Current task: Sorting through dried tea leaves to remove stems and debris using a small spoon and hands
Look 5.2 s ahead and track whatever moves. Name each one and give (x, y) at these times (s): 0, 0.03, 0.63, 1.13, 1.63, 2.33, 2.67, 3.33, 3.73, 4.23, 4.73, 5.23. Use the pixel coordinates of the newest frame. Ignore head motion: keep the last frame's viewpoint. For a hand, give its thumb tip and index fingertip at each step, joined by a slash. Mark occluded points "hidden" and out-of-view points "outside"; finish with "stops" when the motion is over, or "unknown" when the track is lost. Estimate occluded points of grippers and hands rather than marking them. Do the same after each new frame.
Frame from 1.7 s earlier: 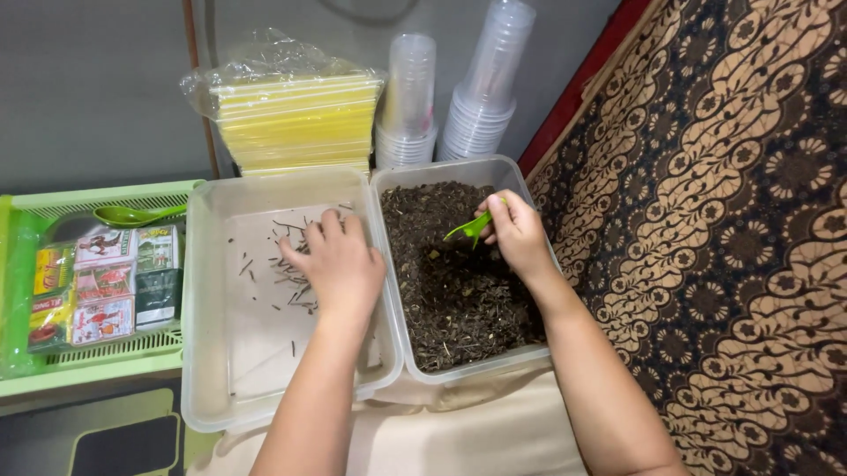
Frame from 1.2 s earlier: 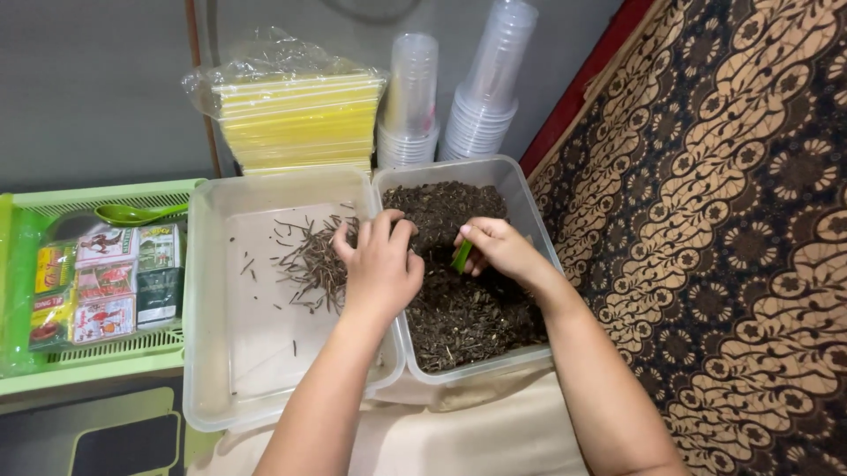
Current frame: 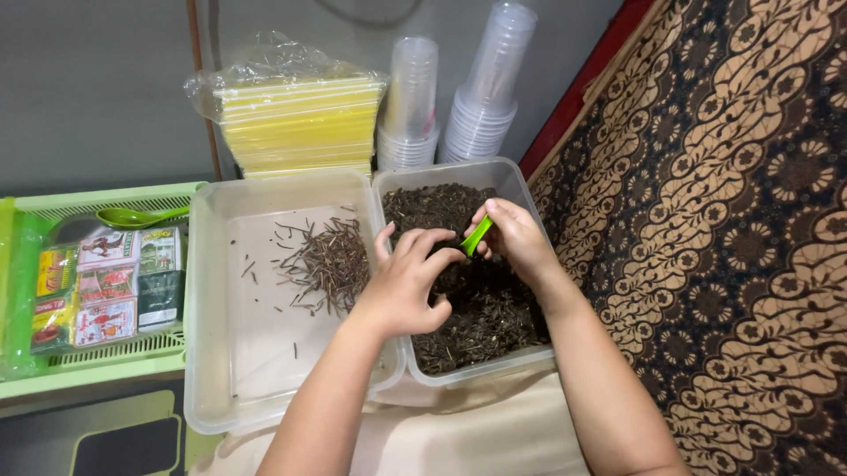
left hand: (439, 303)/(458, 261) (439, 303)/(457, 262) (446, 302)/(452, 265) (441, 287)/(452, 269) (442, 287)/(446, 282) (446, 290)/(444, 284) (446, 288)/(442, 284) (443, 293)/(450, 283) (444, 296)/(452, 285) (374, 242)/(369, 240) (419, 267)/(424, 252) (416, 269)/(428, 256)

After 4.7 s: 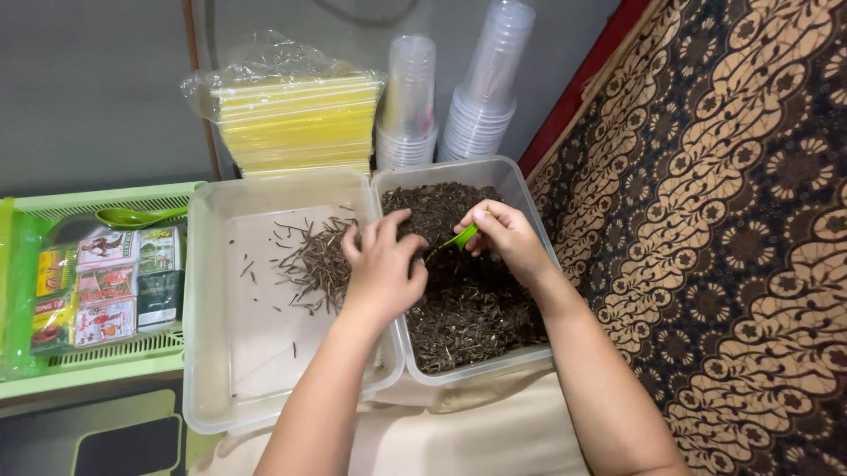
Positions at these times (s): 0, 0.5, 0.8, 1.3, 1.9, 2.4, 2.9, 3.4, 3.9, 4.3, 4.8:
green plastic spoon: (462, 237) (460, 234) (460, 233) (464, 235) (462, 236) (461, 238) (470, 208) (509, 231) (514, 251) (494, 274) (483, 287)
left hand: (418, 266)/(423, 251) (415, 268)/(427, 255) (414, 268)/(425, 255) (431, 287)/(446, 247) (442, 284)/(444, 260) (441, 265)/(436, 264) (424, 250)/(426, 242) (409, 239)/(410, 235) (418, 268)/(402, 233) (423, 276)/(390, 229) (431, 276)/(402, 240)
right hand: (474, 210)/(462, 221) (478, 209)/(466, 218) (484, 206)/(470, 214) (493, 200)/(482, 215) (491, 201)/(481, 216) (491, 202)/(481, 216) (477, 215)/(470, 209) (514, 218)/(507, 213) (525, 232)/(523, 235) (522, 245)/(506, 255) (501, 247)/(492, 260)

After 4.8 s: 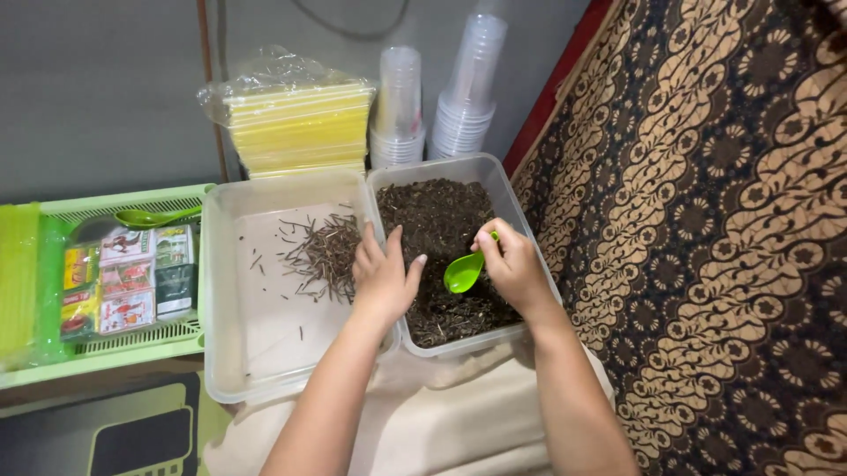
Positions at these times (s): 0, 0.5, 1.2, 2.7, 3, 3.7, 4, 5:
green plastic spoon: (468, 267) (467, 265) (463, 249) (477, 302) (471, 288) (477, 257) (473, 248) (467, 244)
left hand: (422, 260)/(395, 230) (422, 255)/(409, 237) (423, 279)/(428, 262) (406, 255)/(379, 219) (407, 256)/(383, 221) (429, 265)/(426, 242) (442, 287)/(438, 250) (430, 276)/(432, 261)
right hand: (484, 231)/(476, 243) (493, 222)/(484, 232) (503, 213)/(490, 225) (460, 260)/(456, 265) (462, 247)/(460, 254) (507, 215)/(493, 214) stops

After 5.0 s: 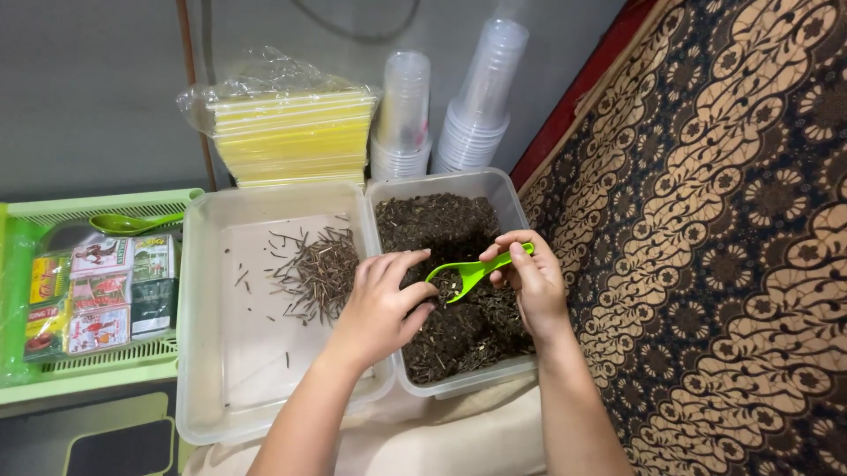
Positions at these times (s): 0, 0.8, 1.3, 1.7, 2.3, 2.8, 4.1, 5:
green plastic spoon: (471, 272) (465, 272) (467, 241) (465, 252) (460, 264) (455, 268) stops
left hand: (429, 306)/(433, 290) (437, 306)/(435, 297) (359, 256)/(359, 256) (391, 273)/(388, 252) (424, 292)/(419, 274) (427, 294)/(422, 288) (368, 271)/(366, 255) (414, 286)/(409, 286)
right hand: (516, 243)/(500, 240) (510, 244)/(494, 243) (495, 247)/(480, 246) (513, 242)/(496, 238) (508, 247)/(493, 243) (503, 250)/(488, 247) stops

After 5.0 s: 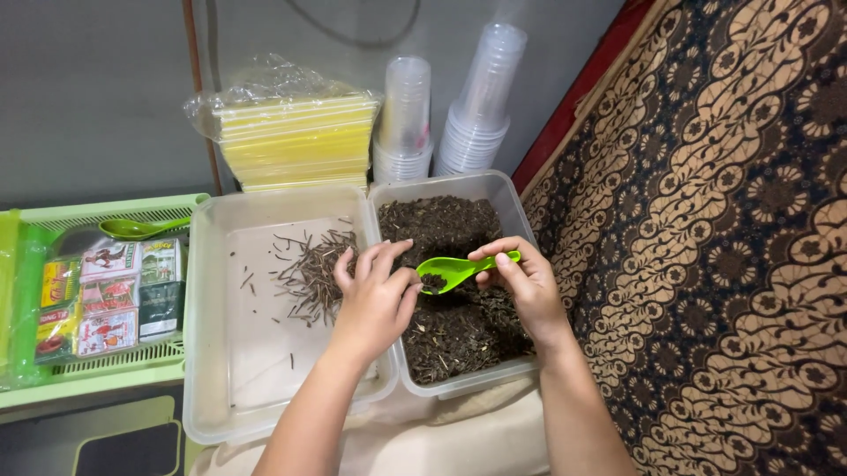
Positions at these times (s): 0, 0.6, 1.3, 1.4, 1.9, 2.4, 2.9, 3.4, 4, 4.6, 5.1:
green plastic spoon: (459, 271) (460, 270) (461, 270) (460, 270) (460, 271) (472, 237) (492, 323) (476, 323) (483, 293) (482, 289) (482, 284)
left hand: (417, 287)/(412, 287) (380, 265)/(377, 271) (433, 306)/(426, 283) (432, 306)/(428, 286) (428, 301)/(424, 295) (419, 297)/(425, 285) (408, 290)/(416, 275) (414, 303)/(422, 284) (443, 314)/(438, 290) (439, 332)/(446, 301) (445, 325)/(445, 295)
right hand: (501, 253)/(486, 250) (507, 250)/(491, 248) (505, 251)/(489, 249) (504, 252)/(488, 249) (504, 251)/(488, 248) (495, 255)/(480, 253) (493, 261)/(478, 266) (457, 270)/(458, 278) (518, 239)/(501, 258) (526, 237)/(504, 257) (536, 237)/(512, 253)

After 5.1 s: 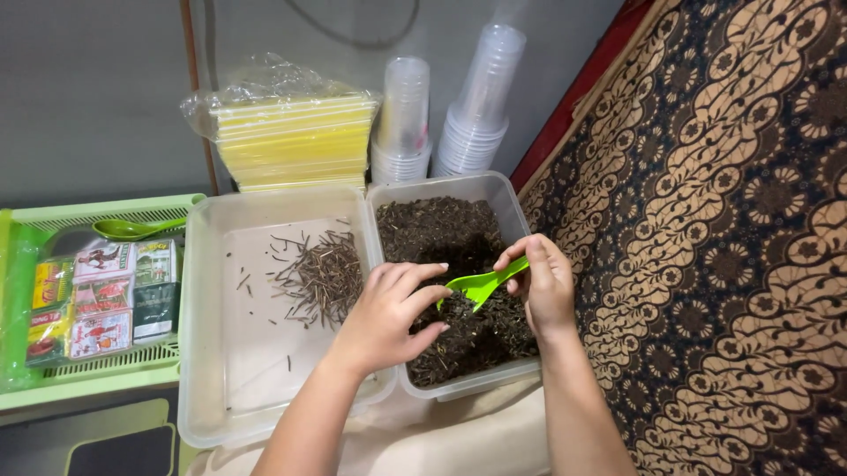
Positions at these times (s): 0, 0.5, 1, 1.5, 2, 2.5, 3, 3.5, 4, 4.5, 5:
green plastic spoon: (482, 284) (481, 280) (473, 284) (471, 284) (476, 239) (468, 284) (453, 353) (436, 308) (472, 269) (465, 277) (467, 274)
left hand: (444, 325)/(445, 295) (435, 319)/(449, 305) (445, 322)/(450, 297) (440, 311)/(442, 307) (432, 291)/(427, 296) (418, 280)/(412, 262) (331, 250)/(313, 239) (367, 256)/(344, 239) (382, 260)/(363, 243) (390, 264)/(377, 249) (413, 277)/(412, 267)
right hand: (535, 237)/(511, 253) (545, 237)/(518, 250) (531, 244)/(507, 260) (532, 245)/(507, 260) (486, 263)/(474, 261) (503, 259)/(491, 255) (446, 306)/(449, 319) (438, 291)/(438, 295) (488, 260)/(475, 252) (477, 263)/(463, 268) (505, 246)/(485, 254)

